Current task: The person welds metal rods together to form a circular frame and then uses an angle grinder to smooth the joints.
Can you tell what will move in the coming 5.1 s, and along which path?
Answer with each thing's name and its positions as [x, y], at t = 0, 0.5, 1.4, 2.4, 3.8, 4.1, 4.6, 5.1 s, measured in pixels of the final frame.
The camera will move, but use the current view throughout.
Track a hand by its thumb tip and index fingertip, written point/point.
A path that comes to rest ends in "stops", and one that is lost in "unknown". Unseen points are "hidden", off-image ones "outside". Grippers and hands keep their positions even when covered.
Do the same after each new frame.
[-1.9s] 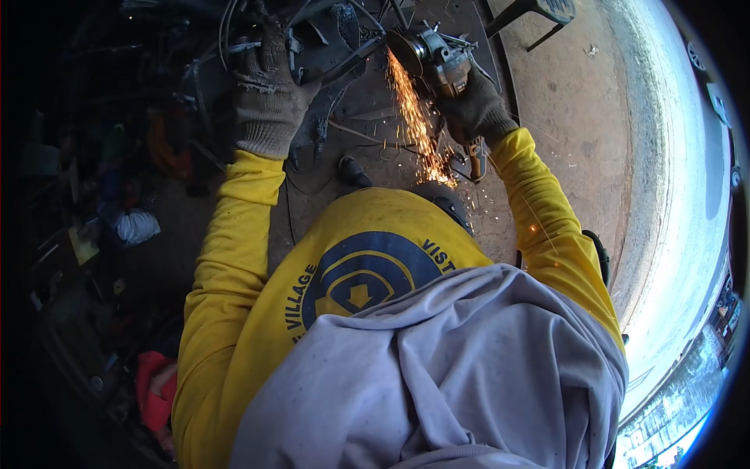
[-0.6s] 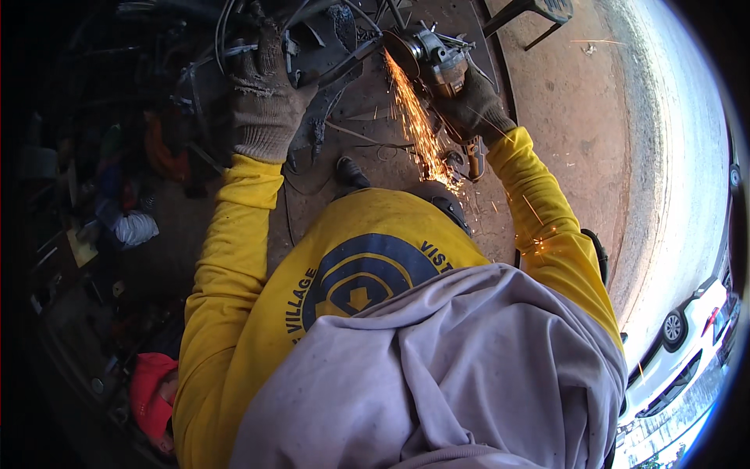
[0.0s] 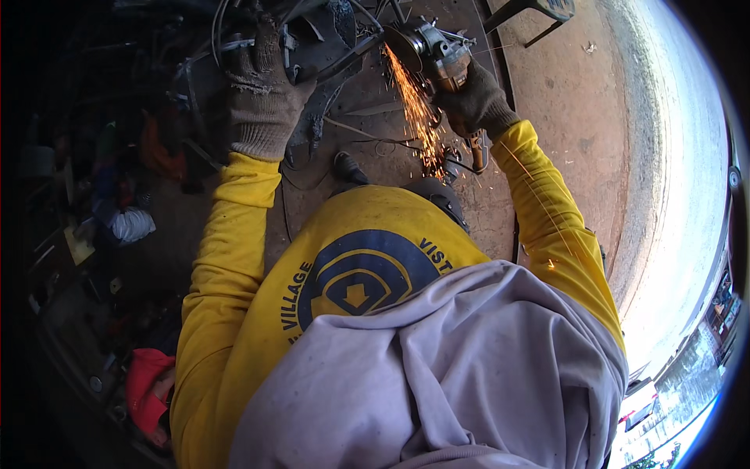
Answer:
orange angle grinder: [451, 79] [456, 88] [523, 119] [524, 127] [515, 126] [511, 141] [456, 119] [449, 99]
circular metal rod frame: [299, 34] [298, 35] [300, 45] outside [246, 20] [268, 24] [312, 61] [336, 84]
left hand: [312, 69]/[270, 21] [310, 71]/[267, 25] [307, 62]/outside [208, 56]/outside [203, 51]/outside [263, 73]/outside [281, 116]/[271, 33] [305, 147]/[289, 67]
right hand: [433, 95]/[443, 56] [437, 103]/[447, 71] [507, 128]/[512, 108] [507, 139]/[522, 117] [496, 135]/[512, 115] [481, 145]/[502, 123] [434, 134]/[452, 101] [430, 113]/[445, 81]

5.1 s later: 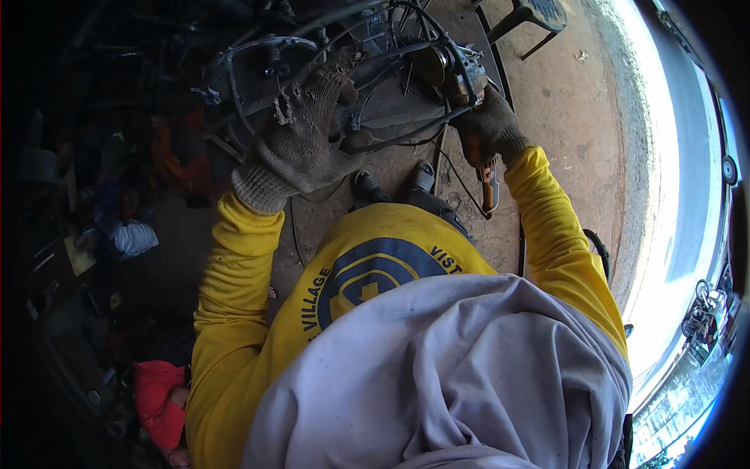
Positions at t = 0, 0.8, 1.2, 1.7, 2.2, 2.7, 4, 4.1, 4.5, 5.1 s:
left hand: [354, 132]/[357, 51] [352, 137]/[359, 72] [359, 139]/[355, 76] [359, 138]/[353, 79] [360, 142]/[355, 78] [357, 133]/[357, 70] [353, 142]/[347, 83] [353, 138]/[347, 82] [355, 133]/[348, 76] [349, 137]/[343, 87]
right hand: [452, 114]/[463, 87] [451, 105]/[460, 82] [446, 102]/[456, 79] [443, 97]/[452, 76] [441, 97]/[452, 72] [442, 109]/[453, 82] [443, 108]/[454, 80] [441, 105]/[451, 76] [443, 109]/[457, 82] [444, 114]/[460, 86]

